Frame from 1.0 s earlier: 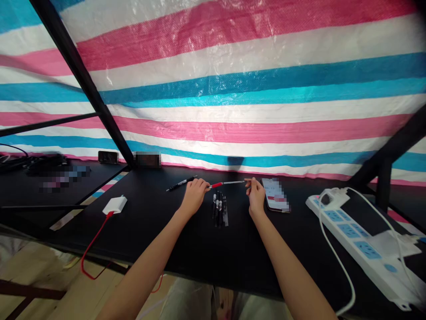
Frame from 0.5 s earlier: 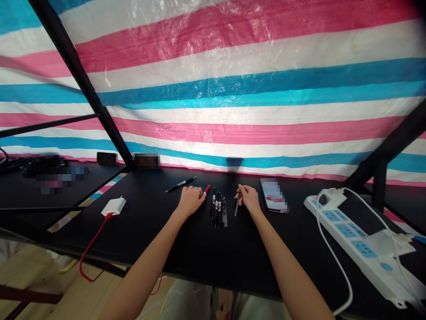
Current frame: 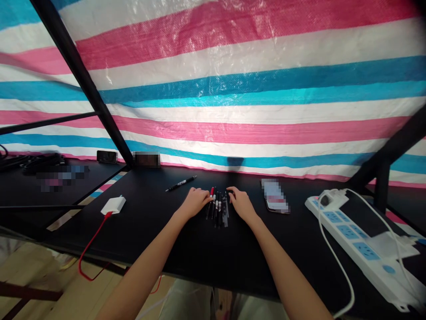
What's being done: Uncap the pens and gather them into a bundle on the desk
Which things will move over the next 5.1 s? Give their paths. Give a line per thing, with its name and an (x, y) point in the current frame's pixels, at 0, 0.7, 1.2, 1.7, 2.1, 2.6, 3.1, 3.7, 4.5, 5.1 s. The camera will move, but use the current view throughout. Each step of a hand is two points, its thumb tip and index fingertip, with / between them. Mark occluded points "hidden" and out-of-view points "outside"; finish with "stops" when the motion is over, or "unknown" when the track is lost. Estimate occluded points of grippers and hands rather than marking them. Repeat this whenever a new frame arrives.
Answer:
black pen: (181, 184) (181, 184) (183, 185) (215, 187) (216, 190) (201, 188) (203, 200) (203, 204) stops
clear pen cap: (192, 178) (192, 178) (193, 179) (226, 185) (229, 188) (243, 204) (234, 196) (228, 209) (230, 214) (230, 214)
left hand: (214, 198)/(208, 201) (202, 188)/(202, 190) (186, 187)/(186, 184) (209, 192)/(215, 185) (212, 193)/(215, 189) (203, 190)/(199, 193) (209, 198)/(202, 203) (209, 196)/(204, 201) (208, 194)/(203, 194) (206, 199)/(201, 201)
right hand: (231, 194)/(227, 190) (228, 196)/(224, 192) (227, 197)/(224, 193) (231, 187)/(224, 187) (235, 184)/(229, 186) (254, 177)/(249, 187) (235, 187)/(233, 192) (229, 194)/(225, 192) (231, 195)/(235, 202) (228, 200)/(232, 202)

